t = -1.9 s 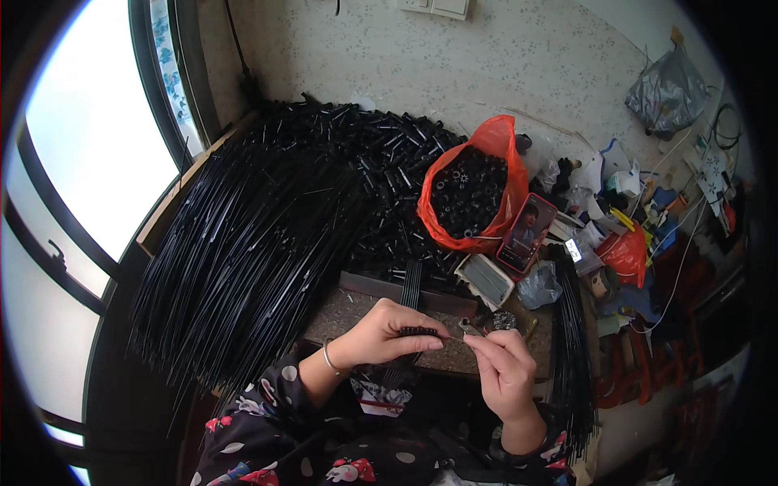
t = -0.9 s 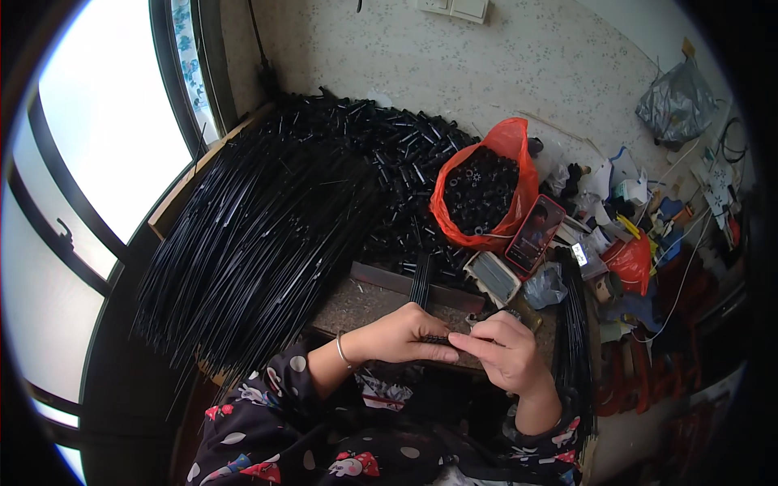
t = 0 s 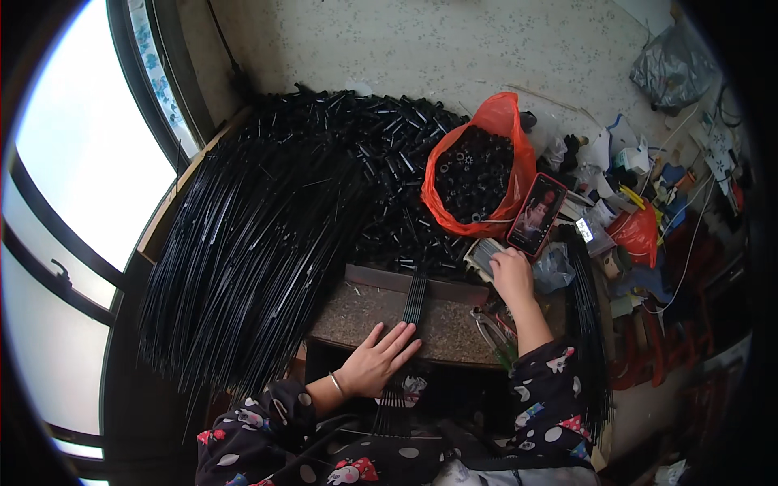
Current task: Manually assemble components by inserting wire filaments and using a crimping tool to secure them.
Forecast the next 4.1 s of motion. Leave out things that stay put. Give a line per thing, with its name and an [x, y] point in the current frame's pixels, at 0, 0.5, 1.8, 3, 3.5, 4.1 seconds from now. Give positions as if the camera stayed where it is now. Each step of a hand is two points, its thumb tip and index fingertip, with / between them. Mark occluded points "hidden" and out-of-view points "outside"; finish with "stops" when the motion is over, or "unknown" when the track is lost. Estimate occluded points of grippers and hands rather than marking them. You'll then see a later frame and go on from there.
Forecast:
thin silver wire: hidden [433, 266] [424, 275] [419, 272] [421, 275] [426, 277]
right hand: [488, 263]/[490, 260] [455, 276]/[449, 269] [445, 282]/[435, 278] [443, 285]/[430, 275] [446, 283]/[432, 276] [446, 276]/[445, 272]

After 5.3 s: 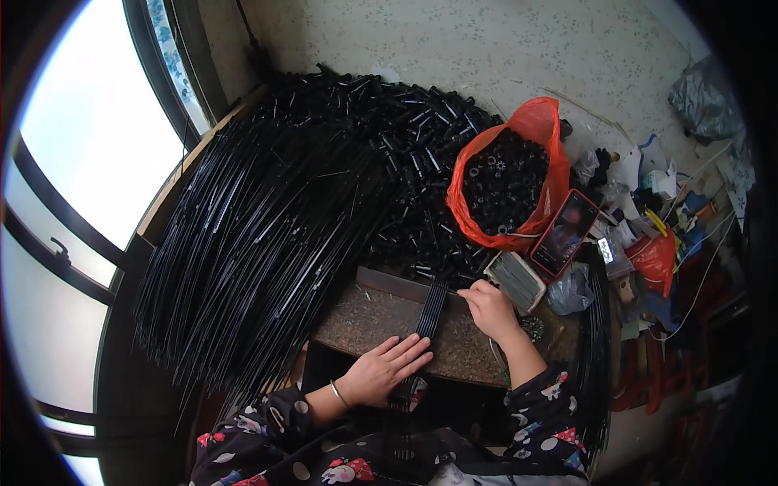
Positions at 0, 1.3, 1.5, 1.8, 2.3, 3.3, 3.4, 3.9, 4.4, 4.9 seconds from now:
bundle of black umbrella ribs: [415, 355] [413, 362] [413, 364] [413, 364] hidden hidden hidden [415, 361] [413, 371] [496, 474]
thin silver wire: hidden [489, 276] [453, 293] [449, 293] [444, 290] [454, 291] [454, 294] [450, 291] hidden hidden
right hand: [470, 298]/[462, 292] [494, 287]/[492, 281] [471, 302]/[465, 296] [469, 302]/[461, 296] [461, 293]/[458, 291] [485, 305]/[479, 298] [484, 306]/[476, 299] [480, 301]/[472, 295] [447, 427]/[418, 359] unknown

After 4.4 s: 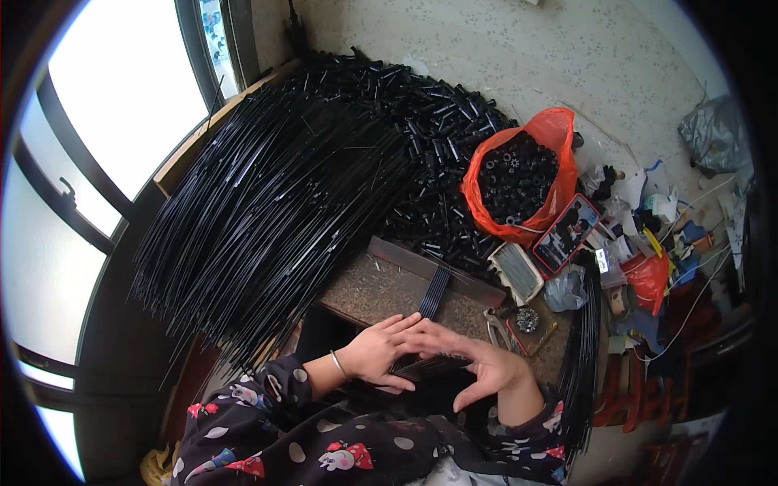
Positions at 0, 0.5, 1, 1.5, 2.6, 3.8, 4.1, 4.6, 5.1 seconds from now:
bundle of black umbrella ribs: [416, 338] [495, 437] [456, 321] [444, 358] [429, 375] [417, 387] [413, 390] stops
black plastic umbrella runner: hidden hidden hidden hidden hidden [399, 277] [397, 276] [391, 275] [376, 293]
black plastic umbrella runner: hidden hidden hidden hidden hidden [415, 294] [413, 293] [408, 292] [392, 302]
thin silver wire: hidden hidden hidden hidden [441, 336] [430, 346] [427, 348] [431, 345] [420, 345]
left hand: [410, 386]/[426, 335] [431, 393]/[452, 373] [413, 303]/[437, 309] [486, 332]/[490, 296] [411, 229]/[402, 217] [397, 282]/[405, 268] [414, 315]/[425, 309] [412, 281]/[411, 289] [400, 307]/[401, 304]
right hand: [447, 392]/[425, 321] outside [527, 322]/[502, 306] [446, 339]/[435, 331] [447, 341]/[440, 336] unknown

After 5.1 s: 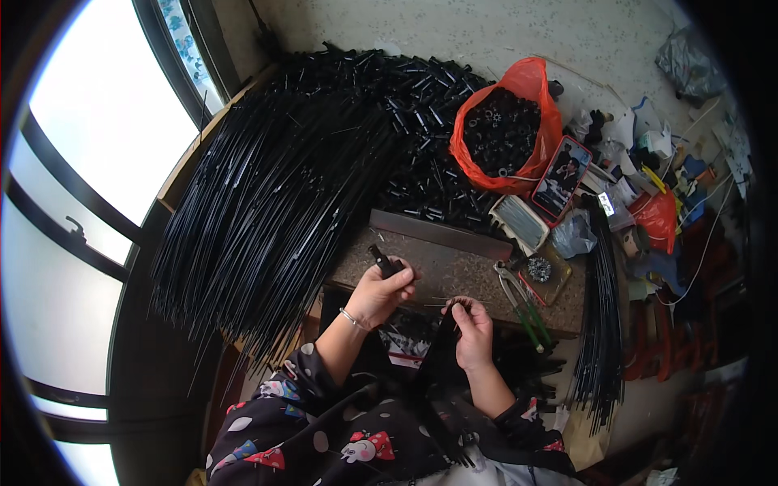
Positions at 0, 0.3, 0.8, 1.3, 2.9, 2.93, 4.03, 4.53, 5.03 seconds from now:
bundle of black umbrella ribs: [435, 358] [426, 368] [429, 364] [428, 368] stops
black plastic umbrella runner: [383, 261] [399, 298] [398, 292] [407, 317] [400, 306] [406, 303] [429, 283] [431, 288] [452, 298]
black plastic umbrella runner: [400, 267] [430, 303] [434, 298] [436, 301] [427, 316] [434, 309] [431, 312] [431, 317] [445, 319]
left hand: [409, 271]/[409, 268] [422, 311]/[429, 298] [425, 307]/[431, 296] [433, 321]/[436, 296] [420, 329]/[423, 319] [422, 318]/[428, 305] [441, 296]/[418, 295] [436, 302]/[418, 300] [440, 335]/[441, 309]
right hand: [457, 305]/[454, 302] [446, 313]/[454, 306] [447, 312]/[455, 305] [443, 313]/[452, 304] [437, 329]/[421, 324] [437, 328]/[424, 325] [436, 325]/[427, 321] [435, 330]/[424, 323] [448, 331]/[439, 320]

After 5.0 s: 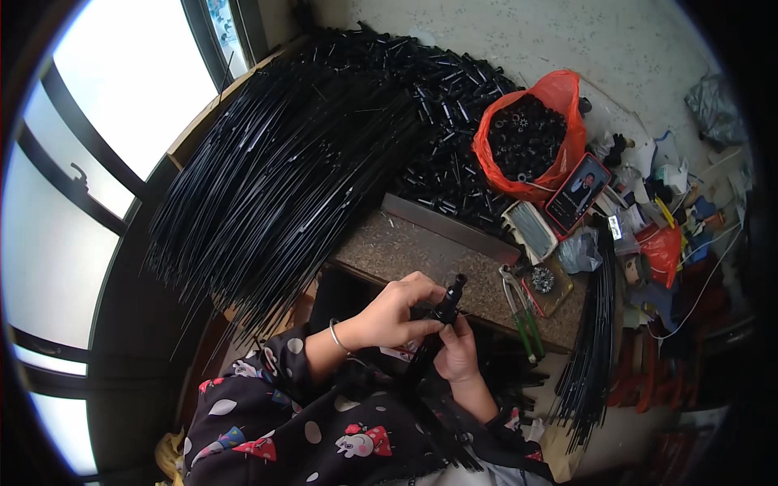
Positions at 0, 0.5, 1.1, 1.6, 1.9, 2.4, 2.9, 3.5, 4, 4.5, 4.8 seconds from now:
bundle of black umbrella ribs: [419, 364] [436, 374] [427, 324] [427, 318] [425, 312] [445, 280] [459, 300] [420, 254] [385, 247] [419, 246] [422, 243]
green-handled crimping pliers: [519, 309] [519, 309] [519, 309] [519, 309] [519, 309] [519, 309] [503, 306] [497, 319] [467, 309] [464, 339] [486, 318]
black plastic umbrella runner: [455, 292] [455, 349] [461, 284] [450, 273] [445, 267] [450, 256] [485, 280] [445, 228] [393, 209] [452, 204] [455, 198]
black plastic umbrella runner: [445, 312] [442, 360] [451, 301] [442, 295] [438, 289] hidden hidden hidden hidden hidden hidden
left hand: [438, 328]/[443, 301] [431, 361]/[436, 350] [454, 321]/[449, 296] [445, 333]/[458, 283] [441, 316]/[447, 292] [456, 300]/[463, 286] [482, 322]/[486, 289] [457, 329]/[439, 187] [442, 328]/[444, 222] [451, 341]/[466, 235] [457, 340]/[470, 237]
right hand: [446, 324]/[438, 312] [430, 366]/[420, 340] [439, 321]/[446, 308] [431, 316]/[445, 307] [436, 311]/[452, 303] [454, 305]/[464, 304] [495, 341]/[504, 324] [510, 369]/[517, 354] [482, 358]/[503, 329] [471, 388]/[473, 371] [488, 346]/[510, 312]

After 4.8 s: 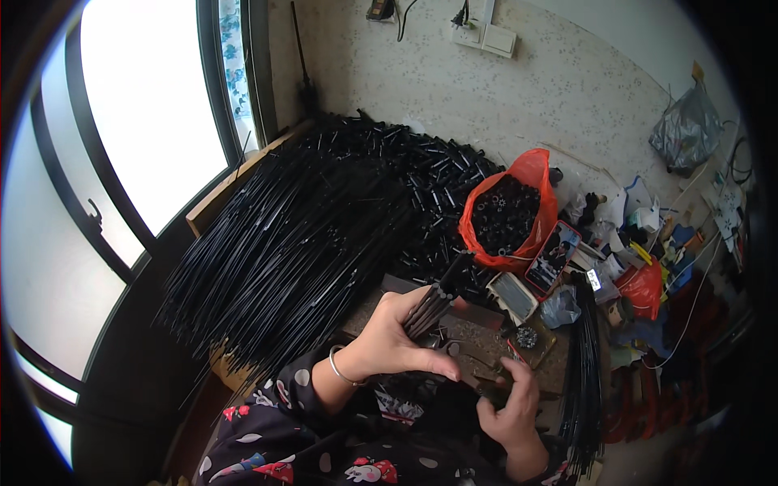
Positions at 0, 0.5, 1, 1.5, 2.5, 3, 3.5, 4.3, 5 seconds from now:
bundle of black umbrella ribs: [425, 316] [426, 315] [415, 326] [401, 324] [378, 313] [391, 320] [417, 324] [432, 333] [439, 331]
green-handled crimping pliers: [477, 374] [456, 388] [450, 386] [491, 350] [455, 364] [453, 377] [460, 375] [442, 390] [513, 327]
black plastic umbrella runner: [449, 283] [449, 285] [421, 301] [409, 303] [386, 297] [402, 305] [433, 301] [441, 308] [443, 317]
black plastic umbrella runner: hidden hidden hidden [407, 325] [387, 316] [400, 324] [428, 319] [439, 325] [442, 332]
left hand: [454, 382]/[460, 310] [462, 359]/[461, 319] [461, 351]/[454, 311] [428, 354]/[421, 335] [417, 326]/[414, 319] [430, 341]/[427, 329] [453, 386]/[450, 328] [478, 358]/[466, 334] [477, 362]/[472, 328]
right hand: [480, 396]/[496, 366] [456, 427]/[438, 401] [437, 411]/[444, 399] [489, 413]/[495, 394] [463, 400]/[487, 367] [468, 406]/[478, 383] [472, 405]/[482, 384] [426, 422]/[426, 420] [527, 347]/[530, 338]

